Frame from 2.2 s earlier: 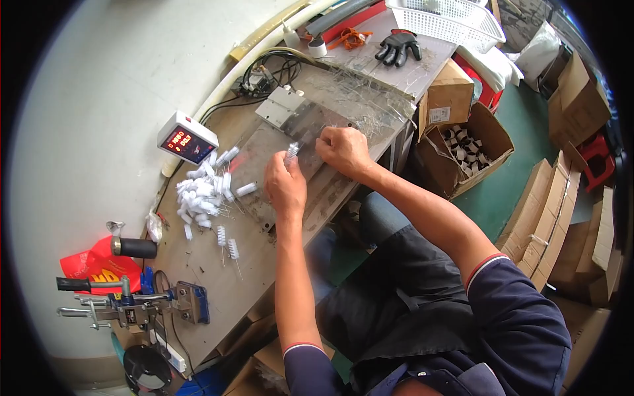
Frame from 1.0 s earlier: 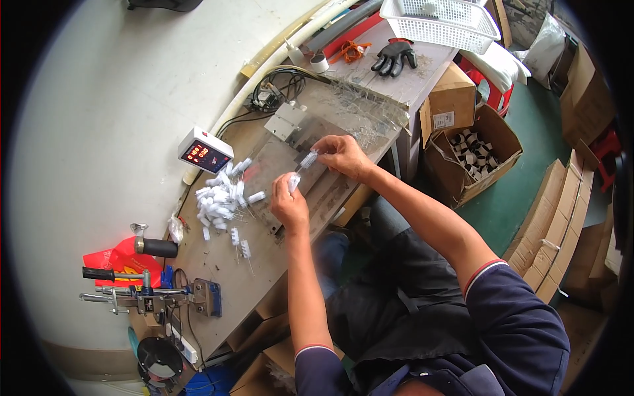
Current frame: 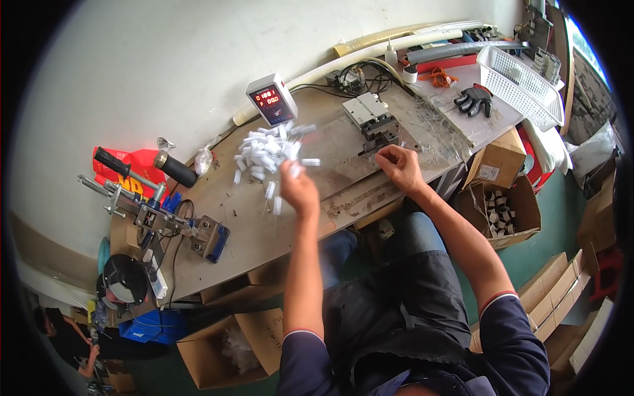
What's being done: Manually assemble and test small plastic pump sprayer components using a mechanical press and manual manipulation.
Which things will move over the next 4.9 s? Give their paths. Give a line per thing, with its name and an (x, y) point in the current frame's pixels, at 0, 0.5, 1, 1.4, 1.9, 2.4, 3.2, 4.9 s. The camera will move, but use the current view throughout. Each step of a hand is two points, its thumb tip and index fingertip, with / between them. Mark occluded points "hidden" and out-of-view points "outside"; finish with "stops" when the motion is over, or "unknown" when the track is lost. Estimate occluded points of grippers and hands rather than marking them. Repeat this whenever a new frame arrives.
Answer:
bunch of small white brushes: (295, 169) (277, 174) (284, 171) (284, 170) (282, 169) (281, 171) (283, 171) (356, 154)
white wire-stem brush: (310, 162) (305, 162) (342, 173) (337, 171) (349, 167) (388, 148) (386, 143) (372, 143)
left hand: (300, 168)/(296, 163) (278, 168)/(277, 171) (286, 165)/(285, 168) (287, 165)/(286, 167) (286, 165)/(286, 169) (285, 166)/(283, 168) (287, 166)/(285, 169) (349, 164)/(347, 156)
right hand: (377, 158)/(378, 156) (314, 164)/(311, 158) (341, 167)/(339, 166) (344, 169)/(346, 164) (363, 169)/(367, 169) (396, 158)/(398, 158) (393, 154)/(396, 155) (393, 143)/(392, 145)

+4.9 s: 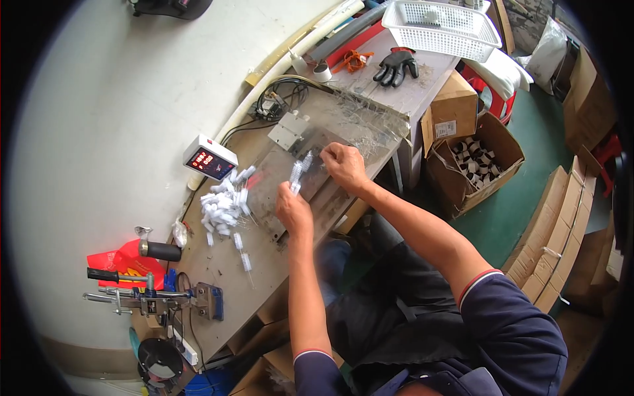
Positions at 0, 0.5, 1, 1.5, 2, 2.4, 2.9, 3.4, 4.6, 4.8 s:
bunch of small white brushes: (296, 178) (309, 185) (314, 185) (252, 252) (255, 254) (249, 256) (275, 226) (303, 203) (261, 184) (260, 189)
white wire-stem brush: (246, 261) (246, 261) (246, 261) hidden hidden hidden hidden hidden (317, 156) (315, 160)
left hand: (294, 190)/(289, 184) (300, 196)/(298, 182) (306, 189)/(305, 181) (256, 262)/(249, 256) (255, 271)/(250, 264) (252, 270)/(248, 268) (284, 230)/(287, 230) (317, 203)/(320, 205) (268, 192)/(267, 185) (265, 193)/(264, 189)
right hand: (323, 154)/(325, 155) (323, 155)/(319, 157) (315, 171)/(315, 171) (321, 163)/(319, 163) (322, 165)/(319, 165) (321, 166)/(318, 166) (306, 201)/(307, 201) (314, 200)/(316, 202) (330, 162)/(334, 159) (329, 164)/(334, 161)

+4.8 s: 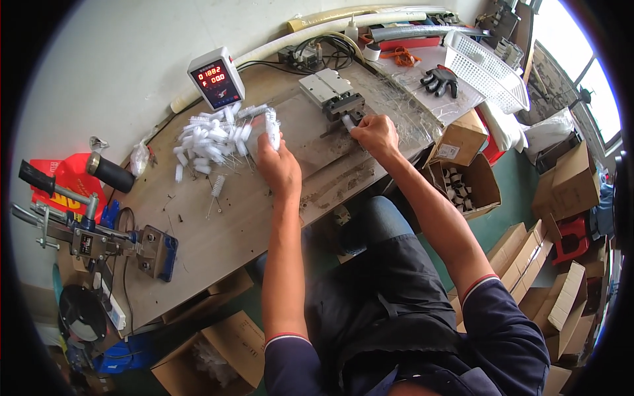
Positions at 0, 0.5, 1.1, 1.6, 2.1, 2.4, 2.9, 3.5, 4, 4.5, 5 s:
bunch of small white brushes: (272, 129) (310, 124) (326, 127) (319, 142) (329, 145) (341, 146) (264, 203) hidden hidden hidden hidden
left hand: (277, 135)/(276, 131) (303, 136)/(301, 130) (316, 139)/(314, 132) (305, 156)/(307, 142) (313, 152)/(316, 142) (326, 150)/(329, 144) (261, 220)/(258, 211) (193, 349)/(187, 350) (203, 220)/(192, 215) (201, 211)/(193, 206) (207, 194)/(199, 191)
right hand: (356, 133)/(358, 134) (356, 126)/(360, 130) (354, 126)/(357, 130) (353, 122)/(349, 131) (354, 131)/(348, 128) (355, 134)/(348, 128) (359, 120)/(353, 117) (357, 118)/(351, 115) (356, 114)/(353, 118) (356, 115)/(362, 128) (355, 115)/(361, 128)

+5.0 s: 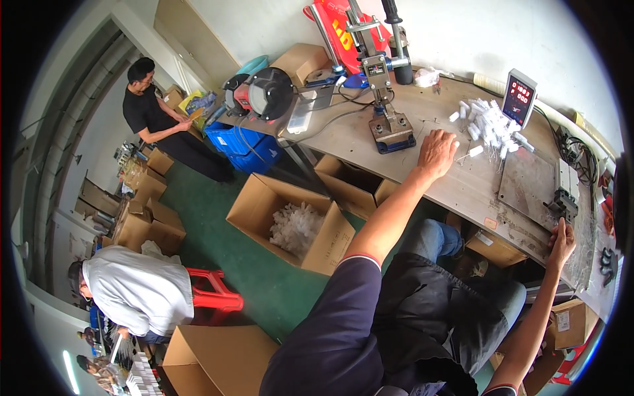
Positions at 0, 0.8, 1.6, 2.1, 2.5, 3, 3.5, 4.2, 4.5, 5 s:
white wire-stem brush: (475, 151) (492, 157) (550, 205) (555, 218) (558, 226) (558, 217) (559, 219) (559, 213) (560, 210) (562, 222)
left hand: (458, 148)/(454, 140) (485, 163)/(482, 162) (535, 215)/(534, 213) (527, 186)/(524, 188) (538, 187)/(536, 185) (539, 189)/(537, 187) (538, 188)/(537, 184) (548, 206)/(548, 201) (543, 203)/(541, 200) (542, 212)/(543, 212)
right hand: (562, 218)/(557, 230) (563, 218)/(557, 230) (544, 211)/(539, 213) (550, 229)/(548, 232) (555, 238)/(553, 240) (555, 229)/(554, 232) (558, 226)/(557, 232) (558, 224)/(557, 230) (559, 223)/(557, 228) (565, 224)/(558, 225)

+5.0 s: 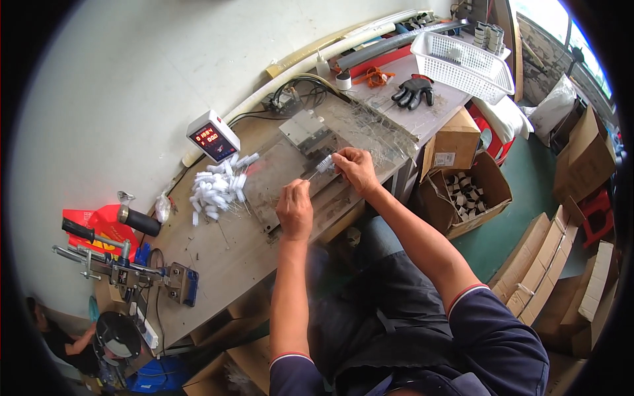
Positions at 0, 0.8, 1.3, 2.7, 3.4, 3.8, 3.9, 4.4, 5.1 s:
pile of small white brushes: (219, 188) (219, 188) (219, 188) (219, 188) (219, 188) (219, 188) (219, 188) (237, 169) (225, 187)
left hand: (305, 185)/(304, 185) (319, 182)/(318, 181) (320, 181)/(318, 180) (215, 291)/(198, 287) (223, 213)/(212, 213) (195, 203)/(176, 207) (195, 198)/(176, 202) (222, 173)/(222, 177) (207, 193)/(207, 194)
right hand: (334, 154)/(332, 162) (342, 154)/(345, 160) (334, 157)/(338, 162) (335, 154)/(336, 157) (338, 156)/(340, 161) (339, 156)/(338, 159) (341, 155)/(341, 159) (342, 157)/(343, 161) (331, 171)/(333, 175)

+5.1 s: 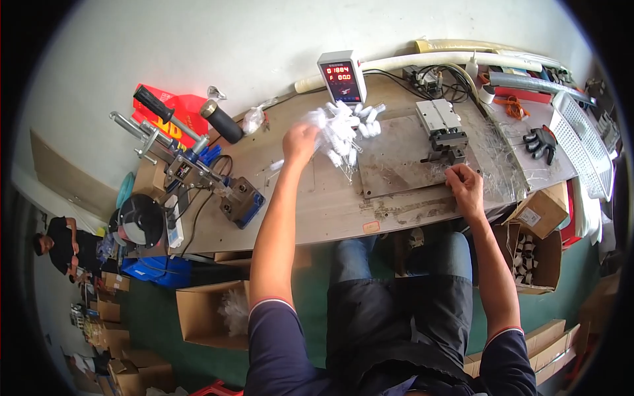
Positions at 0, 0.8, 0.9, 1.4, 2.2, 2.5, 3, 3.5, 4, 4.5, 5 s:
white wire-stem brush: hidden (291, 160) (290, 158) (319, 152) (380, 150) (422, 157) (447, 162) (448, 158) (443, 158) (438, 159) (433, 159)
left hand: (315, 127)/(313, 128) (281, 172)/(281, 160) (281, 169)/(280, 157) (315, 159)/(313, 150) (386, 153)/(395, 152) (425, 163)/(434, 164) (397, 140)/(399, 139) (401, 144)/(403, 141) (405, 146)/(404, 143) (428, 162)/(426, 158) (408, 170)/(409, 167)
right hand: (449, 172)/(448, 176) (449, 171)/(448, 176) (448, 171)/(448, 176) (447, 171)/(447, 175) (417, 173)/(416, 171) (429, 175)/(428, 179) (451, 174)/(453, 176) (450, 170)/(454, 173) (449, 165)/(453, 170) (449, 164)/(453, 169) (450, 172)/(446, 169)

